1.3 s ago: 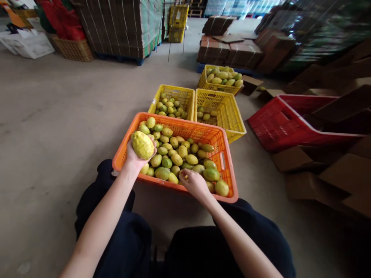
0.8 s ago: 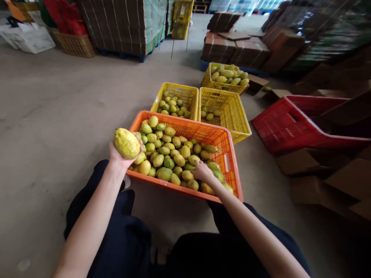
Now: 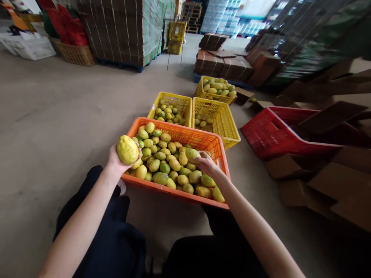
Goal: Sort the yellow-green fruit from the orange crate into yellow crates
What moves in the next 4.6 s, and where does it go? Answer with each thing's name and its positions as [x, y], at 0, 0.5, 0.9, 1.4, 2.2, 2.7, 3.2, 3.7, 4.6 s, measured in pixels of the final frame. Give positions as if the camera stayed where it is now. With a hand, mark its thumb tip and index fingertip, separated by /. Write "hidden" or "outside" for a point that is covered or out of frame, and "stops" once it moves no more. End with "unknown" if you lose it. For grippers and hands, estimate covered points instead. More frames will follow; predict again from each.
large bumpy yellow fruit: [128, 150] [150, 159] [172, 168] [176, 168] [170, 161] [168, 163] [167, 158] [163, 160] [167, 173]
smooth yellow-green fruit: [192, 154] [184, 168] [188, 173] [190, 173] [186, 171] [184, 173] [186, 166] [190, 169] [196, 177]
right hand: [192, 156]/[194, 154] [177, 177]/[183, 161] [179, 176]/[187, 163] [182, 175]/[189, 164] [182, 164]/[183, 166] [179, 168]/[183, 166] [190, 166]/[185, 157] [192, 159]/[189, 160] [197, 161]/[189, 169]

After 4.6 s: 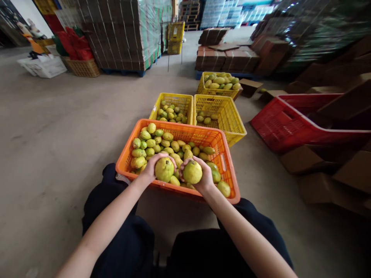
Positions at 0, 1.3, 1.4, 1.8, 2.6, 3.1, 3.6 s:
large bumpy yellow fruit: [164, 168] [165, 175] [165, 175] [163, 159] [170, 168] [186, 163] [189, 159]
smooth yellow-green fruit: [192, 171] [190, 180] [190, 180] [186, 163] [174, 156] [167, 152] [170, 154]
left hand: [167, 154]/[173, 163] [172, 162]/[176, 175] [171, 162]/[175, 174] [158, 150]/[170, 153] [167, 155]/[173, 154] [174, 157]/[164, 145] [174, 162]/[168, 146]
right hand: [192, 156]/[186, 164] [188, 167]/[181, 175] [187, 166]/[182, 174] [190, 155]/[184, 156] [163, 177]/[171, 155] [178, 170]/[189, 154] [181, 165]/[191, 150]

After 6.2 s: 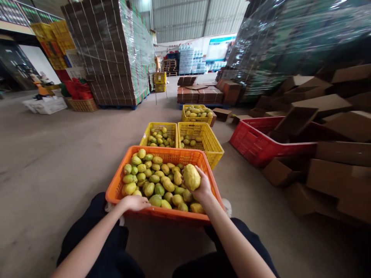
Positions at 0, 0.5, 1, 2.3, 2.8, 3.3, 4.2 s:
large bumpy yellow fruit: [191, 177] [179, 193] [193, 143] stops
small pale yellow-green fruit: hidden hidden hidden [190, 160] [193, 184] [189, 180] [164, 183]
large oval green fruit: [155, 201] [155, 201] [155, 201] [155, 201] [155, 201] [153, 196] [147, 183]
right hand: [193, 167]/[188, 167] [173, 181]/[170, 185] [193, 143]/[194, 144] [189, 158]/[187, 156] [191, 174]/[189, 172] [189, 171]/[186, 170] [161, 190]/[165, 176]

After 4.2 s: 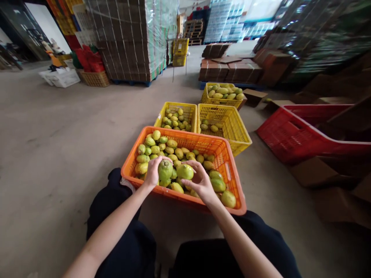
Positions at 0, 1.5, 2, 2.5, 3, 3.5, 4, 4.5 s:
small pale yellow-green fruit: [185, 172] [188, 178] [181, 176] [173, 174] [164, 172] [167, 177] [167, 170] [167, 171]
large oval green fruit: [165, 170] [164, 168] [176, 180] [176, 185] [184, 176] stops
left hand: [161, 156]/[171, 165] [161, 157]/[172, 162] [171, 167]/[176, 165] unknown
right hand: [181, 180]/[186, 164] [187, 167]/[185, 170] [175, 178]/[172, 172] [171, 192]/[176, 176] [174, 180]/[183, 168] [172, 185]/[181, 171] [180, 171]/[182, 168] [181, 171]/[180, 169]

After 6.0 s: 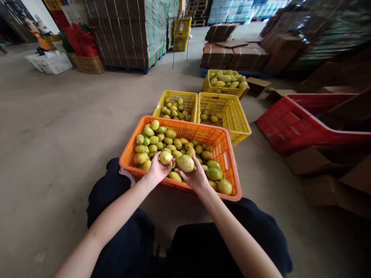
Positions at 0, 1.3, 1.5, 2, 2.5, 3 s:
small pale yellow-green fruit: [165, 158] [173, 154] [173, 151] [170, 156] [169, 156] [169, 159]
large oval green fruit: [185, 163] [190, 157] [192, 155] [192, 164] stops
left hand: [161, 152]/[171, 153] [180, 160]/[175, 148] [176, 155]/[169, 141] [171, 151]/[173, 150] [165, 147]/[175, 147] [166, 147]/[176, 148]
right hand: [190, 154]/[182, 157] [182, 165]/[194, 151] [188, 163]/[193, 151] [195, 156]/[193, 155] stops

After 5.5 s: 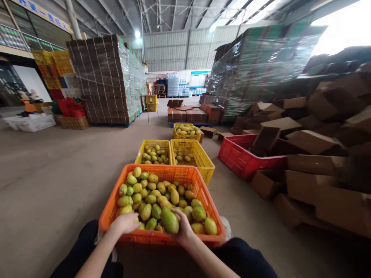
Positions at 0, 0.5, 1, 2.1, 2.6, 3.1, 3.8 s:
large oval green fruit: [169, 220] [188, 159] hidden [183, 155] [183, 155] [183, 155] hidden
ridged green fruit: hidden hidden hidden [161, 174] [199, 193] [199, 189] [177, 204]
right hand: [171, 209]/[167, 213] [186, 157]/[185, 159] [155, 185]/[156, 184] [161, 175]/[160, 169] [201, 182]/[193, 183] [200, 179]/[192, 181] [177, 194]/[173, 194]

